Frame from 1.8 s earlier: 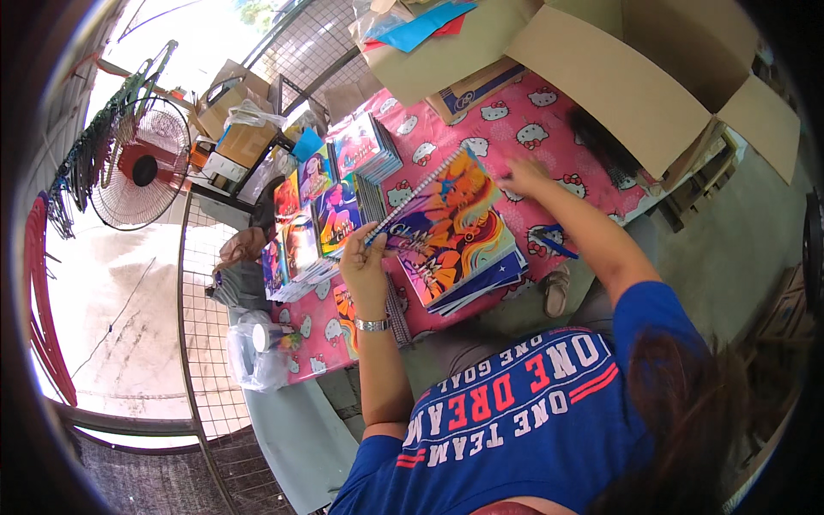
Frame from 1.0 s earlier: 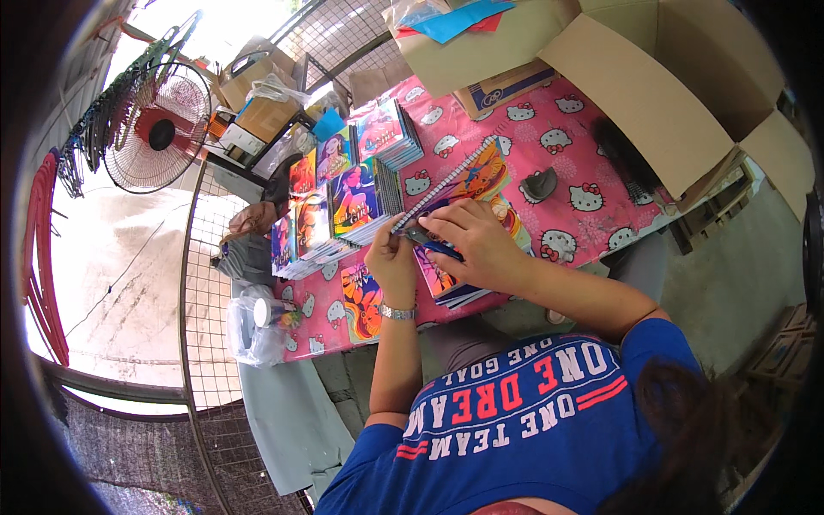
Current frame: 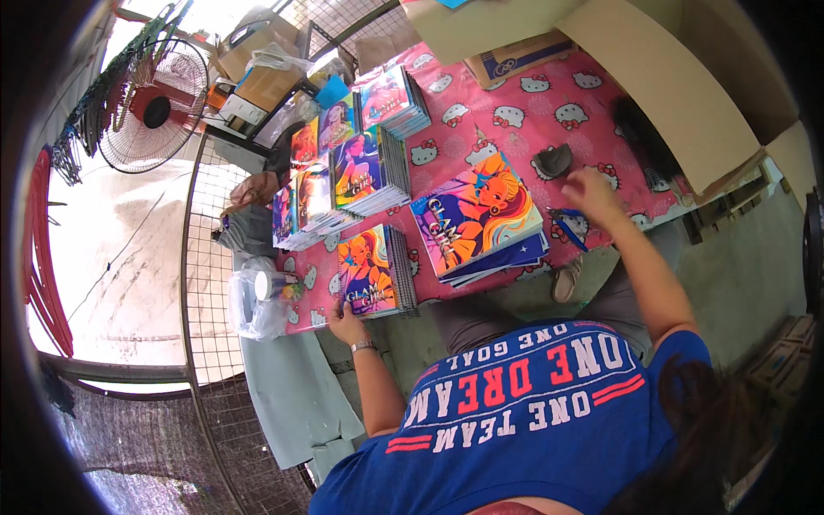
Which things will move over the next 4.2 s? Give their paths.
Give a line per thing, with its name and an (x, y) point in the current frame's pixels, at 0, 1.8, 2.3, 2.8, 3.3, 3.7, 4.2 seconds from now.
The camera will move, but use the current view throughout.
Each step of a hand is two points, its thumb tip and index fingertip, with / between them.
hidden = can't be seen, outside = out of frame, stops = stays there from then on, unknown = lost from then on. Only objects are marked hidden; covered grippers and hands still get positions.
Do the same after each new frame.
colorful Glam Girl notebook: (475, 216) (459, 202) (460, 198) (462, 207) (458, 202) stops
dark green rubber pad: (552, 161) (552, 161) (552, 161) (535, 160) (499, 186) (494, 179) (490, 172)
black spiral binding coil: hidden hidden hidden (573, 212) (573, 210) (548, 208) (546, 204)
left hand: (345, 303)/(339, 298) (473, 200)/(456, 194) (498, 203)/(494, 185) (476, 212)/(456, 193) (488, 210)/(463, 194) (483, 206)/(466, 186) (489, 214)/(459, 187)
right hand: (570, 190)/(575, 176) (515, 200)/(506, 193) (513, 190)/(506, 164) (525, 164)/(532, 149) (513, 197)/(481, 183) (517, 193)/(485, 180) (520, 179)/(478, 175)

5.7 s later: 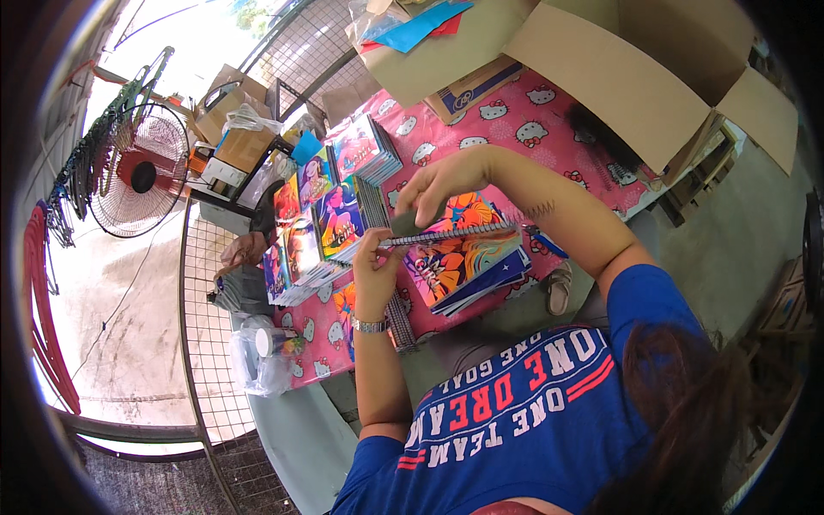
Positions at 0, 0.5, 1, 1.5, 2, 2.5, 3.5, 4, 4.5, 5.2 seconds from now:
colorful Glam Girl notebook: (448, 242) (451, 229) (423, 191) (431, 188) (427, 185) (340, 292) (357, 315) stops
colorful Glam Girl notebook: (461, 264) (461, 264) (461, 264) (461, 264) (461, 264) (461, 264) (461, 264) (458, 237) (437, 222) (427, 229)
blue-handled pliers: (546, 242) (546, 242) (546, 237) (406, 247) (408, 244) (505, 193) (550, 239) stops
dark green rubber pad: (407, 224) (430, 209) (526, 186) stops
black spiral binding coil: (470, 230) (451, 219) (404, 175) (416, 177) (411, 179) (335, 278) (387, 309) hidden hidden hidden
left hand: (404, 246)/(392, 234) (410, 235)/(396, 227) (384, 228)/(386, 224) (393, 229)/(389, 225) (393, 234)/(392, 224) (303, 272)/(301, 261) (376, 256)/(363, 243) (428, 208)/(428, 197) (448, 231)/(434, 227) (455, 227)/(443, 222)
right hand: (423, 225)/(406, 224) (436, 207)/(425, 203) (548, 250)/(546, 215) (436, 267)/(414, 224) (435, 265)/(416, 227) (505, 223)/(494, 188) (586, 140)/(584, 127) (512, 162)/(501, 150) (482, 211)/(466, 206) (483, 225)/(466, 210)

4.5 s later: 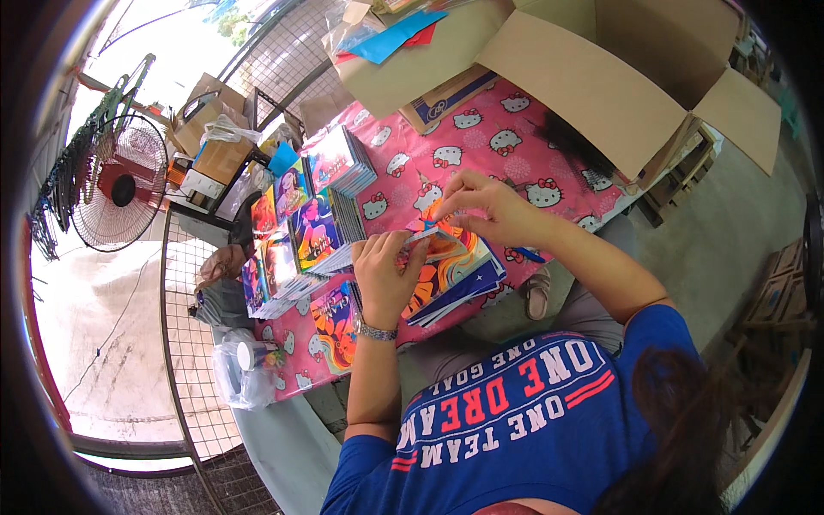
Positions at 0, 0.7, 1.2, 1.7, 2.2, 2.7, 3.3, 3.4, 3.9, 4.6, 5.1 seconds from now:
colorful Glam Girl notebook: (409, 245) (403, 250) (416, 245) (413, 253) (407, 251) (429, 257) (429, 255) (427, 254) (433, 258) (426, 254) (421, 228)
dark green rubber pad: (509, 185) (509, 185) (509, 185) (459, 179) (449, 213) (439, 227) (417, 223) (409, 221) (409, 215) (397, 221) (484, 177)
black spiral binding coil: hidden hidden hidden (504, 209) (488, 235) (461, 249) (441, 245) (435, 245) (445, 250) (447, 241) (408, 214)
left hand: (424, 243)/(410, 239) (430, 239)/(418, 235) (437, 240)/(431, 224) (424, 251)/(401, 246) (430, 253)/(409, 242) (422, 252)/(402, 240) (420, 249)/(389, 239) (411, 250)/(380, 240) (419, 256)/(387, 244) (399, 257)/(378, 248) (385, 239)/(372, 242)
right hand: (457, 223)/(440, 218) (458, 237)/(440, 223) (448, 227)/(433, 207) (457, 197)/(455, 187) (453, 228)/(433, 235) (423, 236)/(413, 238) (401, 230)/(400, 231) (392, 236)/(396, 237) (398, 233)/(392, 235) (382, 232)/(380, 237) (478, 189)/(486, 169)

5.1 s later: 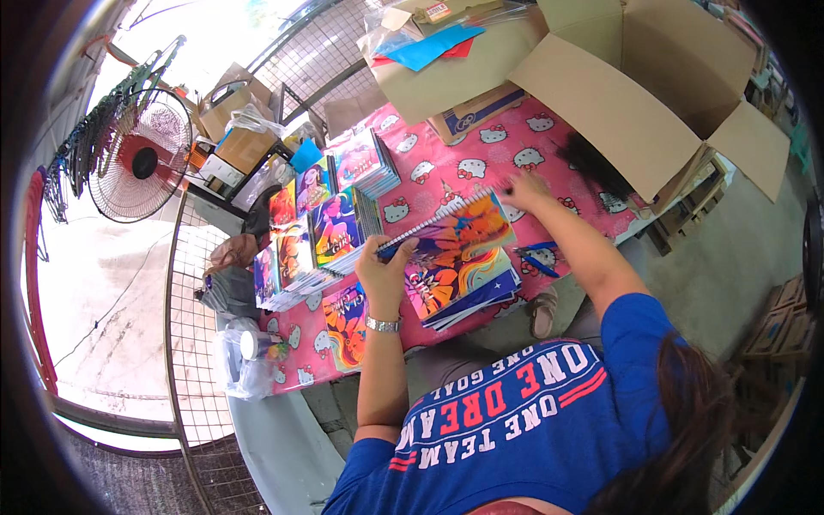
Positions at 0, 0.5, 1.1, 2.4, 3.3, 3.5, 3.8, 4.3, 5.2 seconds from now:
colorful Glam Girl notebook: (451, 230) (435, 204) (440, 206) (352, 321) stops
colorful Glam Girl notebook: (453, 274) (453, 274) (453, 274) (453, 274) (434, 247) (434, 245) (435, 246) stops
blue-handled pliers: (536, 256) (534, 228) (407, 259) (547, 260) stops
dark green rubber pad: (507, 192) (530, 200) stops
black spiral binding coil: (435, 218) (420, 195) (428, 197) (385, 321) hidden hidden hidden hidden hidden
left hand: (410, 240)/(396, 241) (391, 237)/(387, 233) (403, 252)/(396, 236) (368, 275)/(362, 265) (431, 250)/(431, 239) (444, 243)/(437, 235) (447, 243)/(436, 238) (451, 248)/(440, 243) (453, 249)/(444, 244)
right hand: (501, 203)/(509, 183) (524, 249)/(530, 219) (429, 275)/(420, 250) (582, 166)/(582, 158) (558, 166)/(550, 155) (496, 215)/(482, 203) (485, 225)/(474, 219) (493, 236)/(473, 234) (491, 240)/(470, 235)

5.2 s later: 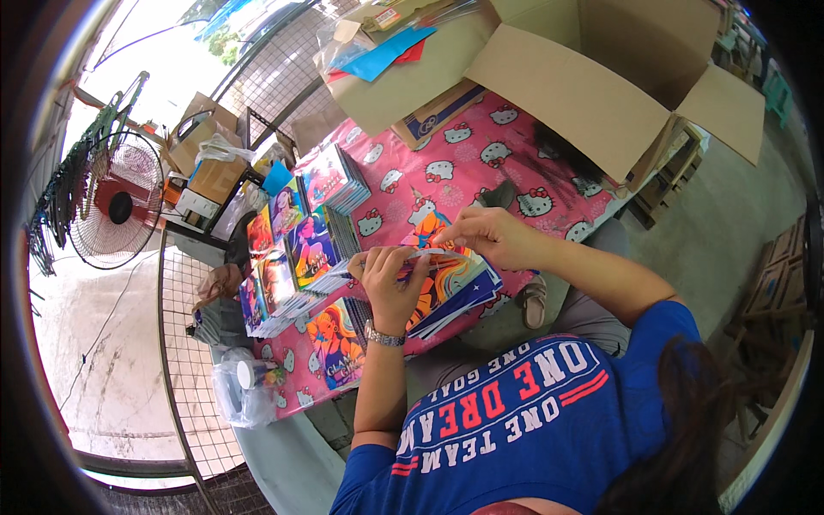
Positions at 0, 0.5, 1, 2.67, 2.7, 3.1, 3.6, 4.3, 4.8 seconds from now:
dark green rubber pad: (498, 196) (498, 196) hidden (439, 236) (440, 237) (416, 234) (398, 247) (373, 244) (376, 245)
black spiral binding coil: hidden hidden hidden (473, 259) (474, 257) (464, 252) (452, 249) (429, 246) (436, 248)
left hand: (425, 257)/(415, 253) (439, 247)/(430, 231) (438, 259)/(433, 249) (439, 268)/(410, 256) (438, 267)/(408, 255) (420, 265)/(392, 257) (417, 266)/(386, 259) (377, 274)/(366, 267) (385, 265)/(372, 258)
right hand: (461, 242)/(438, 241) (455, 246)/(439, 226) (465, 199)/(465, 187) (446, 251)/(421, 245) (443, 248)/(419, 244) (423, 244)/(397, 247) (407, 243)/(382, 250) (387, 246)/(368, 254) (381, 248)/(373, 254)

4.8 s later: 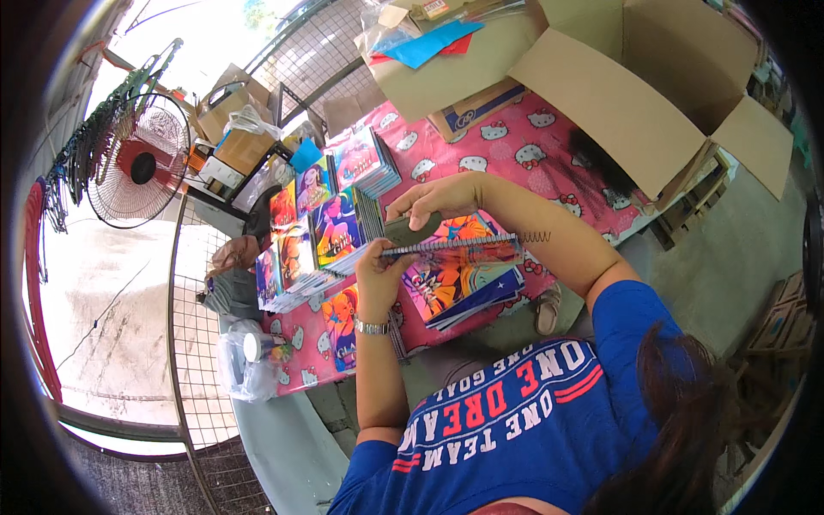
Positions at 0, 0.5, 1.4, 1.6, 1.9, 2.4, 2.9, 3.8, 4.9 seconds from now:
colorful Glam Girl notebook: (451, 251) (435, 222) (441, 215) (441, 215) (441, 218) (357, 330) (352, 325) stops
colorful Glam Girl notebook: (460, 279) (460, 279) (460, 279) (460, 279) (460, 279) (460, 279) (460, 279) (450, 248) (442, 246)
blue-handled pliers: (545, 258) (545, 258) (407, 265) (397, 272) (416, 291) (520, 253) (540, 257) stops
dark green rubber pad: (409, 229) (503, 215) (495, 213) (495, 213) (495, 213) (495, 213) (495, 213) hidden hidden
black spiral binding coil: (466, 241) (419, 206) (422, 207) (423, 209) (420, 214) (374, 323) (372, 321) hidden hidden
black spiral binding coil: hidden hidden hidden hidden hidden hidden (560, 172) (474, 189) (472, 234)
left hand: (412, 251)/(400, 243) (389, 253)/(387, 254) (393, 248)/(390, 244) (397, 255)/(393, 249) (394, 260)/(387, 252) (346, 284)/(343, 278) (344, 313)/(327, 302) (418, 224)/(415, 217) (456, 242)/(446, 235)
right hand: (413, 233)/(402, 238) (513, 234)/(516, 206) (427, 287)/(416, 246) (425, 288)/(412, 252) (417, 294)/(408, 270) (527, 249)/(525, 229) (560, 186)/(562, 175) (501, 197)/(479, 184) (485, 241)/(470, 229)

